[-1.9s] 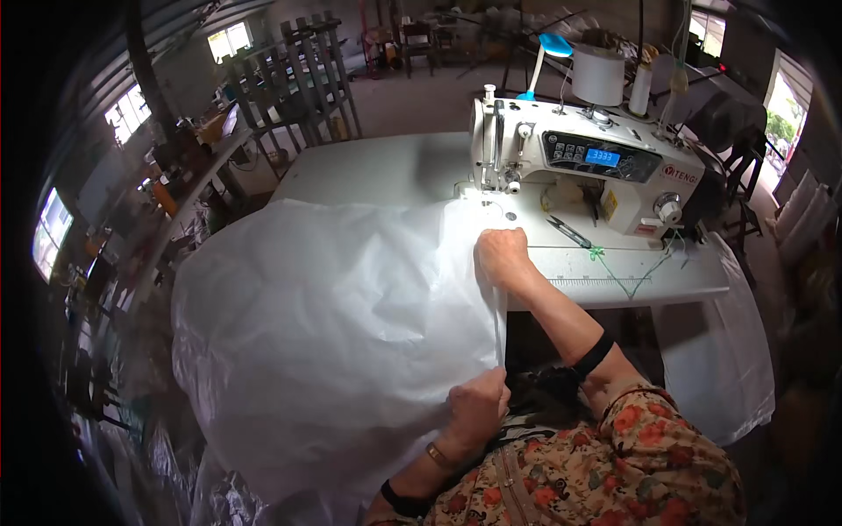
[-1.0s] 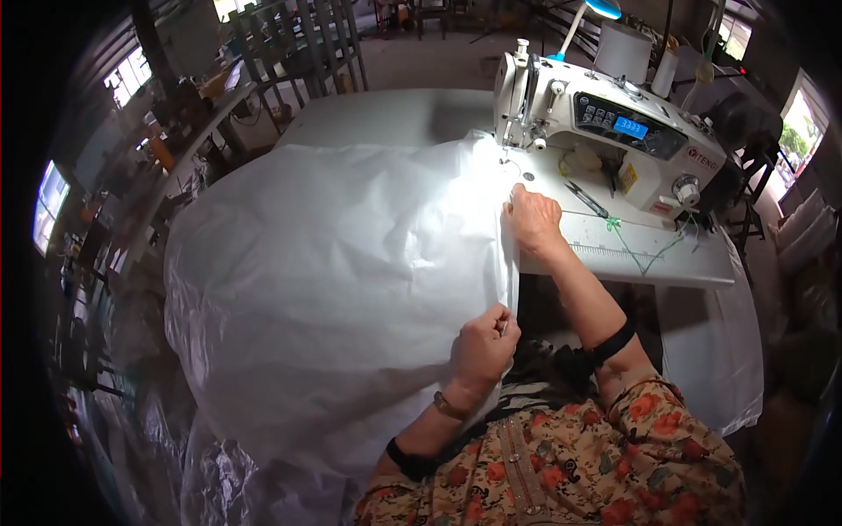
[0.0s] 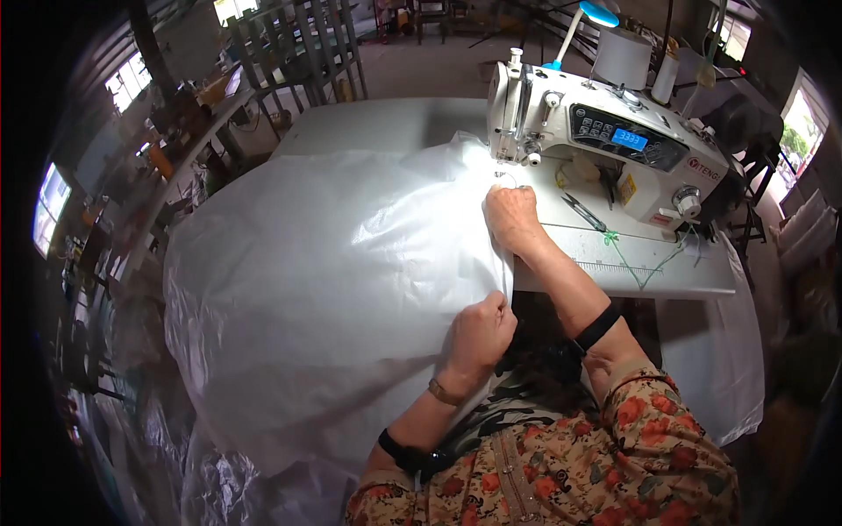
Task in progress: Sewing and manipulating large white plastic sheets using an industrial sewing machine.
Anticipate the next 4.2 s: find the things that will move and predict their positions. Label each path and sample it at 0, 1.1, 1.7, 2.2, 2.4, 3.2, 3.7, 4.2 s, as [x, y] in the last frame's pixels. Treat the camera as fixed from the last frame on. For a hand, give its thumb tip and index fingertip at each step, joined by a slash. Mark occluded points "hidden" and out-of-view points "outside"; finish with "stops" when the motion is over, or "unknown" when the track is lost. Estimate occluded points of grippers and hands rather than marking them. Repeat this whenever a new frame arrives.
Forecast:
large white plastic sheet: [342, 296] [350, 303] [371, 332] [371, 354] [370, 352] [376, 364] [380, 361] [382, 381]
left hand: [506, 308]/[500, 310] [407, 392]/[408, 388] [402, 380]/[384, 366] [368, 430]/[365, 421] [389, 434]/[382, 431] [401, 445]/[390, 449] [438, 459]/[432, 462] [444, 452]/[436, 459]
right hand: [497, 209]/[498, 212] [441, 396]/[441, 382] [550, 408]/[535, 408] [516, 404]/[514, 383] [463, 423]/[462, 420] [433, 461]/[435, 463] [437, 498]/[452, 495] [533, 384]/[547, 387]

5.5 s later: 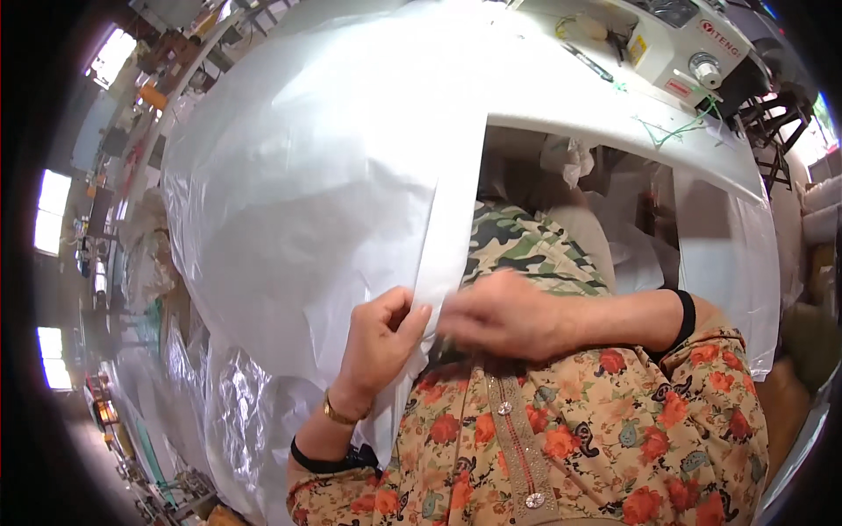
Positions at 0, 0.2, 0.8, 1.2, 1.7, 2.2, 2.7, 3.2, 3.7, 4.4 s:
large white plastic sheet: [329, 197] [335, 173] [336, 172] [333, 179] [338, 175] [339, 175] [340, 176] [336, 170] [328, 167] [331, 162]
left hand: [428, 308]/[420, 323] [442, 319]/[436, 320] [506, 330]/[499, 338] [501, 332]/[494, 339] [507, 331]/[500, 338] [509, 333]/[500, 334] [507, 331]/[498, 332] [510, 332]/[501, 334] [508, 323]/[499, 324] [504, 287]/[493, 286]
right hand: [449, 328]/[454, 317] [476, 197]/[475, 195] [524, 94]/[523, 111] [492, 48]/[504, 56] [488, 53]/[490, 51] [488, 72]/[488, 73] [487, 59]/[490, 57] [505, 92]/[508, 88] [494, 100]/[493, 98] [500, 99]/[504, 93]

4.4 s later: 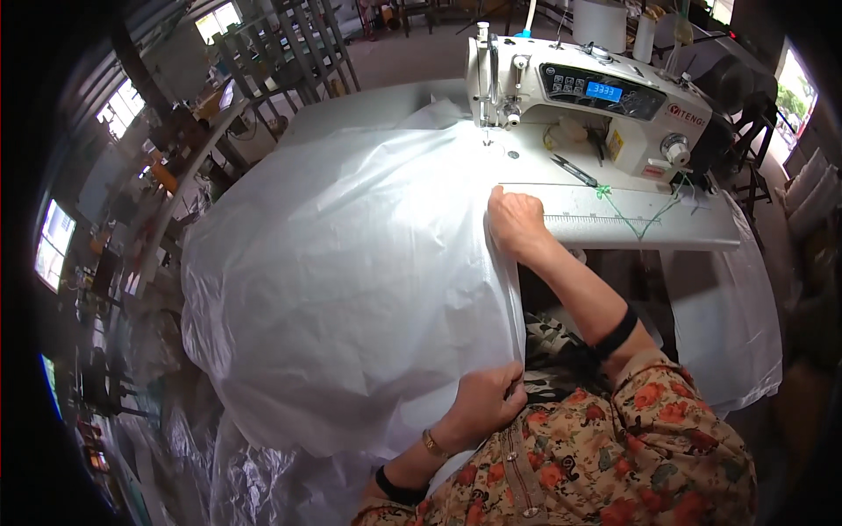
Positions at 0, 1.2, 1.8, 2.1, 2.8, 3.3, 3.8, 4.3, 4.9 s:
large white plastic sheet: [358, 283] [356, 278] [353, 277] [355, 277] [367, 281] [369, 293] [368, 306] [376, 309] [376, 313]
left hand: [521, 384]/[511, 384] [515, 344]/[505, 346] [511, 320]/[501, 323] [513, 324]/[504, 325] [453, 362]/[453, 358] [472, 382]/[460, 385] [450, 377]/[445, 377] [435, 382]/[424, 386] [467, 419]/[463, 419]
right hand: [501, 214]/[503, 206] [501, 206]/[501, 208] [494, 191]/[496, 190] [502, 212]/[504, 195] [464, 381]/[462, 377] [504, 402]/[499, 411] [565, 361]/[568, 353] [472, 334]/[478, 314] [474, 468]/[488, 462]

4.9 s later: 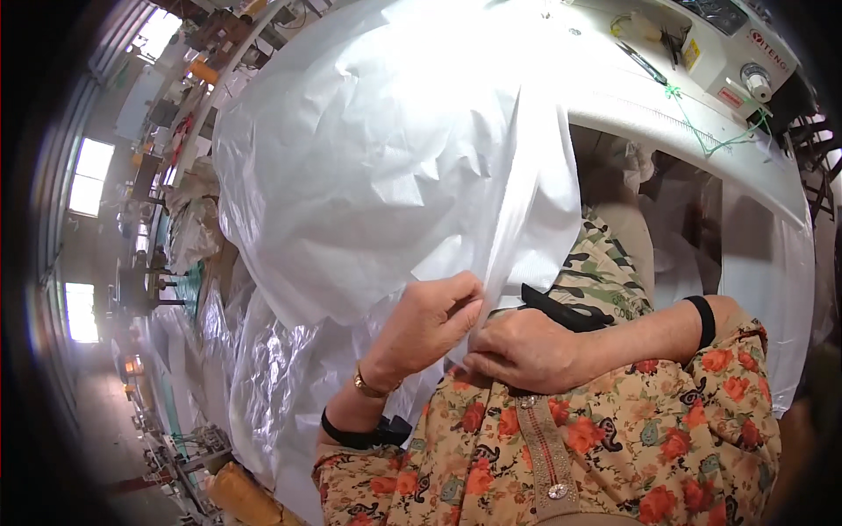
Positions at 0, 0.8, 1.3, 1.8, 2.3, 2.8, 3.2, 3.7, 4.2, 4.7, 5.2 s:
large white plastic sheet: [392, 164] [389, 191] [370, 204] [368, 201] [361, 202] [382, 173] [383, 145] [395, 134] [376, 153] [379, 159] [385, 156]
left hand: [475, 303]/[471, 302] [418, 288]/[420, 292] [387, 269]/[384, 275] [406, 275]/[401, 277] [449, 308]/[448, 306] [458, 321]/[464, 316] [419, 313]/[418, 316] [503, 347]/[495, 344] [515, 350]/[511, 347] [522, 348]/[517, 346] [528, 348]/[524, 343]
right hand: [469, 363]/[488, 361] [548, 302]/[571, 284] [474, 313]/[463, 309] [484, 340]/[468, 324] [476, 390]/[460, 372] [458, 389]/[464, 380] [523, 186]/[526, 164] [440, 222]/[434, 202] [555, 66]/[550, 72] [545, 36]/[558, 41] [548, 45]/[550, 42]

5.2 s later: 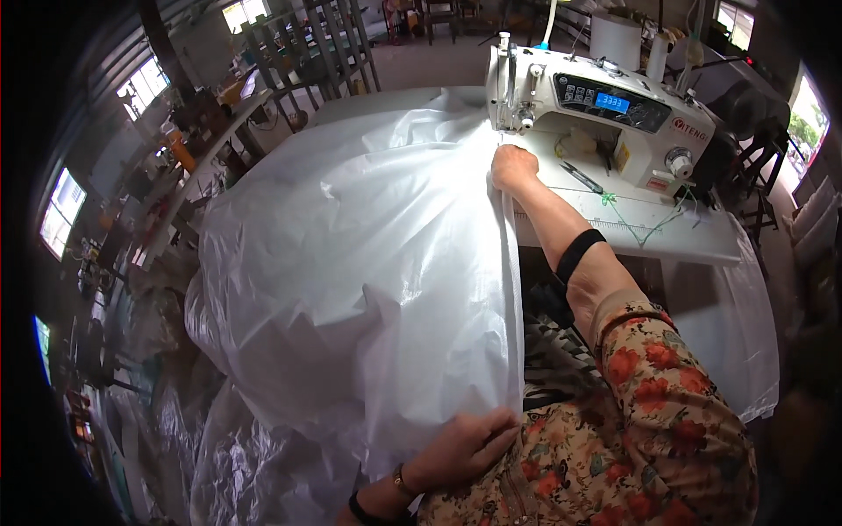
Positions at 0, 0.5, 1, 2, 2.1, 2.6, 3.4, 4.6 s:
large white plastic sheet: [368, 283] [365, 284] [364, 286] [364, 267] [365, 266] [366, 261] stops
left hand: [515, 433]/[509, 431] [518, 429]/[512, 426] [517, 429]/[513, 426] [524, 391]/[514, 382] [523, 392]/[513, 383] [511, 348]/[505, 342] [513, 320]/[508, 314] [514, 324]/[511, 332]
right hand: [500, 170]/[502, 167] [496, 175]/[499, 173] [510, 211]/[508, 209] [502, 199]/[502, 196] [503, 203]/[503, 200] [507, 182]/[507, 183] [502, 188]/[507, 184] [503, 182]/[518, 188]

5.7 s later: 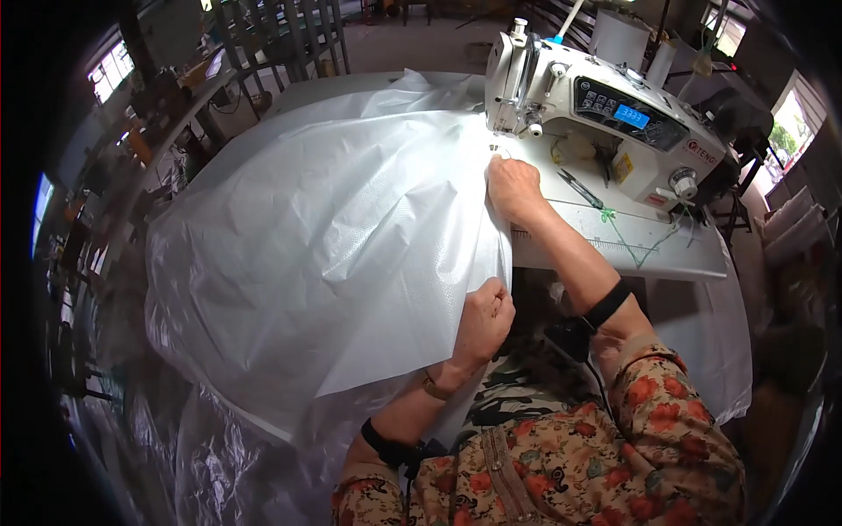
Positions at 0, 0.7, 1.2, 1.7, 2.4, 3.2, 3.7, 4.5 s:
left hand: [508, 294]/[502, 305] [493, 268]/[486, 281] [510, 276]/[503, 282] [511, 268]/[509, 279] [511, 268]/[509, 278] [503, 302]/[495, 314] [503, 315]/[493, 323] [480, 241]/[494, 218]
right hand: [494, 179]/[498, 177] [489, 184]/[490, 182] [507, 218]/[512, 214] [490, 170]/[499, 167] [489, 182]/[506, 186] [499, 204]/[509, 210] [497, 215]/[511, 224] [494, 231]/[503, 249]

